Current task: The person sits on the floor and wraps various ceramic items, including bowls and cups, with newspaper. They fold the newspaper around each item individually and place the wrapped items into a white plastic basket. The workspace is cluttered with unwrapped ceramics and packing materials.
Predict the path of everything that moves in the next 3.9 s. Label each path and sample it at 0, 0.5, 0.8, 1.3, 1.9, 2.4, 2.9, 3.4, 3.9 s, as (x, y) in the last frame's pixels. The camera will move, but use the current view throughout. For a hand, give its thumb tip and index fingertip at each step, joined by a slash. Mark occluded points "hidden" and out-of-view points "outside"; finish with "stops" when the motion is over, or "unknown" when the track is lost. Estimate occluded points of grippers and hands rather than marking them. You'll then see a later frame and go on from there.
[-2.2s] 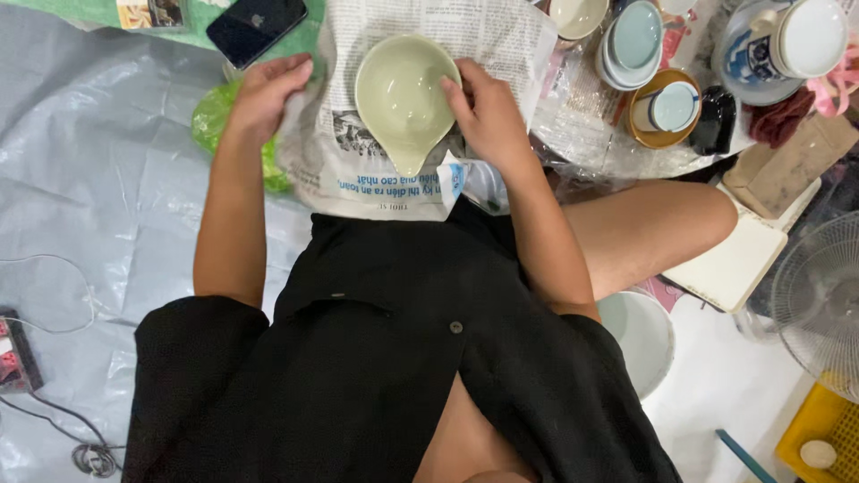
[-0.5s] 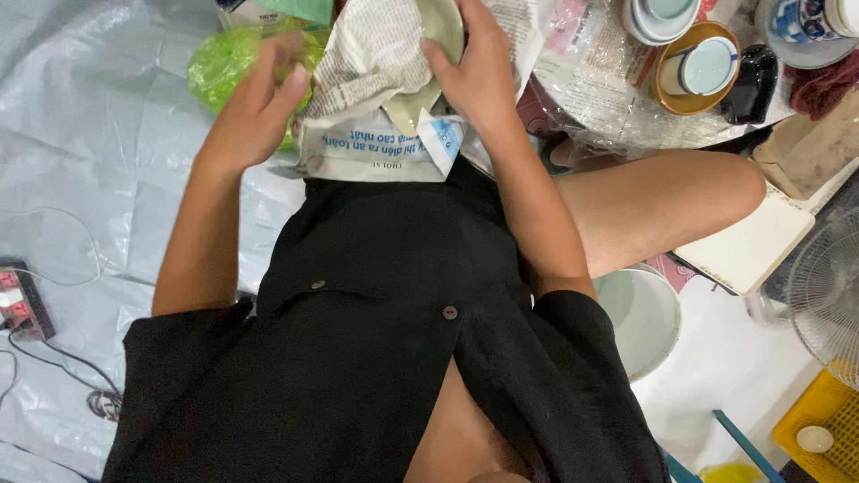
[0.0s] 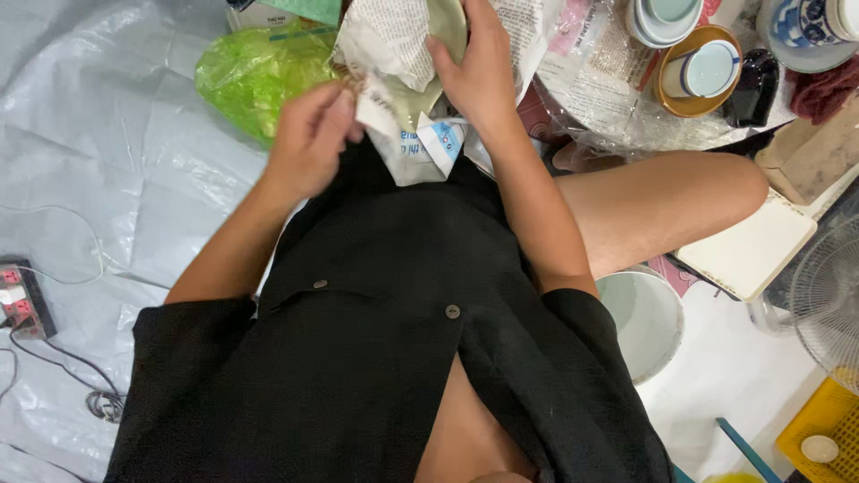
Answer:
pale green spouted bowl: (432, 56) (453, 19) (450, 28) (425, 40) hidden hidden hidden hidden hidden
large newspaper sheet: (409, 81) (423, 75) (425, 75) (417, 68) (391, 59) (396, 51) (404, 52) (386, 57) (389, 43)
left hand: (353, 107)/(365, 111) (383, 152)/(416, 93) (405, 120)/(407, 92) (387, 87)/(388, 87) (390, 110)/(385, 75) (399, 118)/(397, 87) (383, 109)/(404, 93) (381, 116)/(395, 89) (356, 108)/(387, 64)
right hand: (429, 37)/outside (430, 44)/outside (435, 39)/outside (491, 193)/(487, 119) (410, 74)/(400, 41) (421, 56)/outside (456, 4)/outside (408, 102)/(407, 34) (400, 123)/(402, 20)

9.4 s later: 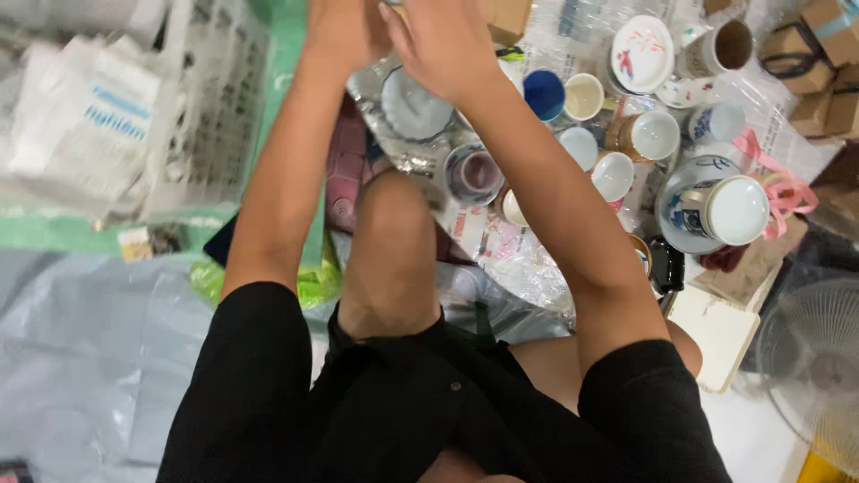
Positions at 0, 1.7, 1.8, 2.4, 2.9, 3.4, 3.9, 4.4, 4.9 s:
large newspaper sheet: (392, 7) hidden hidden (631, 141) stops
small newspaper sheet with blue headline: (87, 114) hidden hidden (497, 286) (536, 330) (547, 334) (550, 338) (520, 289) (544, 279)
left hand: (392, 21)/(380, 7) (4, 113)/outside (9, 135)/outside (446, 333)/(438, 350) (523, 396)/(541, 367) (537, 380)/(557, 348) (536, 330)/(527, 324) (523, 303)/(497, 283) (527, 317)/(534, 291)
right hand: (389, 17)/outside (362, 362)/(355, 333) (379, 365)/(373, 335) (540, 355)/(525, 280) (551, 322)/(540, 287) (561, 383)/(578, 295) (636, 372)/(600, 306) (571, 328)/(549, 316) (549, 332)/(533, 305)

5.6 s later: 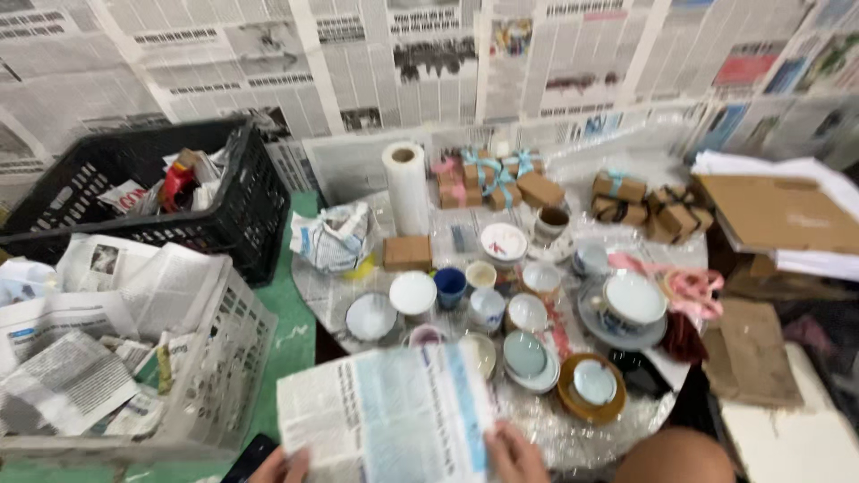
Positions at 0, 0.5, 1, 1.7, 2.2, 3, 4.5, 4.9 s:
small newspaper sheet with blue headline: (387, 416) (359, 430) (383, 461) (370, 481) (371, 482) outside (378, 472) outside
small white saucer: (413, 291) (413, 291) (413, 291) (411, 302) (355, 440) outside hidden hidden
left hand: (305, 440)/(308, 433) (393, 452)/(381, 426) (402, 471)/(392, 440) outside/(400, 461) outside/(401, 482) outside/(295, 478) outside (368, 471)/(358, 437)
right hand: (484, 425)/(478, 420) (444, 409)/(442, 402) (412, 339)/(408, 322) (427, 318)/(418, 313) (384, 461)/(376, 450) outside outside outside

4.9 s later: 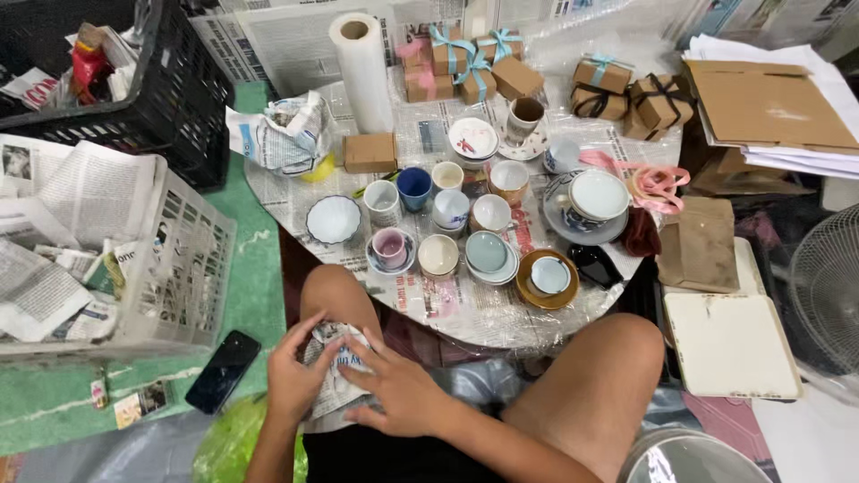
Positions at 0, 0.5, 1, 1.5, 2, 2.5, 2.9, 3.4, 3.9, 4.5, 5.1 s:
small newspaper sheet with blue headline: (336, 369) (350, 367) (344, 369) (340, 364) (349, 361) (356, 365) (392, 326) (395, 327) (418, 314) (412, 302) (421, 277)
left hand: (336, 342)/(324, 313) (322, 340)/(329, 326) (321, 342)/(332, 328) (329, 348)/(339, 330) (333, 351)/(333, 331) (349, 344)/(350, 335) (350, 333)/(350, 322) (403, 335)/(399, 329) (417, 372)/(424, 328) (414, 324)/(401, 314) (414, 281)/(414, 281)
right hand: (351, 416)/(342, 368) (391, 372)/(357, 359) (385, 375)/(367, 371) (343, 365)/(344, 343) (348, 352)/(349, 328) (362, 336)/(354, 316) (423, 291)/(417, 277) (412, 306)/(405, 291) (427, 296)/(426, 272) (421, 295)/(422, 274) (443, 273)/(443, 254)

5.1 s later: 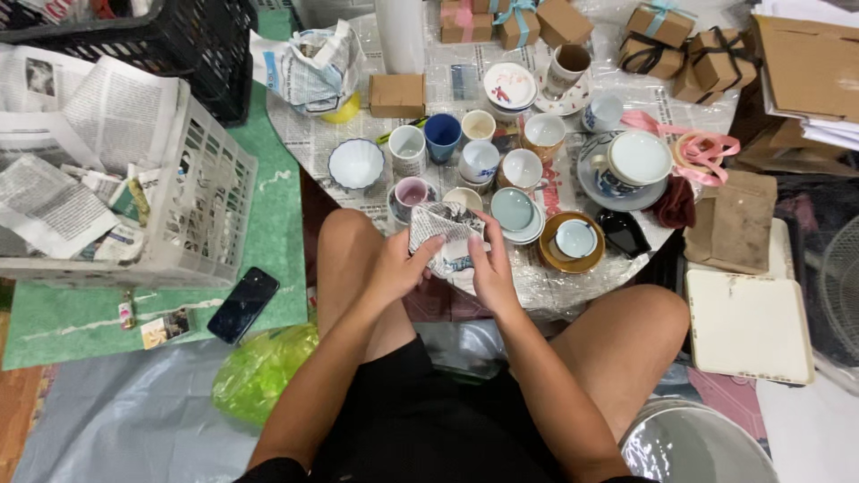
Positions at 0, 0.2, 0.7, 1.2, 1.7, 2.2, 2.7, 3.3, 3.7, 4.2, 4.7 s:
small newspaper sheet with blue headline: (446, 236) (452, 232) (475, 224) (449, 173) (401, 96) (399, 82) (384, 96) stops
crumpled newspaper scrap: hidden hidden hidden hidden hidden hidden (121, 203) (121, 203) (145, 204) (109, 214) (384, 287)
left hand: (439, 240)/(438, 240) (445, 235)/(442, 228) (460, 229)/(444, 220) (425, 176)/(422, 170) (390, 99)/(391, 112) (395, 93)/(395, 97) (346, 163)/(337, 141) (134, 218)/(131, 208) (167, 215)/(142, 209) (43, 226)/(33, 227) (353, 283)/(343, 262)
right hand: (469, 234)/(471, 214) (473, 233)/(478, 218) (493, 227)/(501, 216) (492, 215)/(504, 191) (475, 221)/(483, 199) (465, 227)/(473, 204) (399, 272)/(398, 248) (310, 349)/(300, 316) (302, 361)/(292, 328) (313, 359)/(302, 333) (372, 317)/(369, 305)

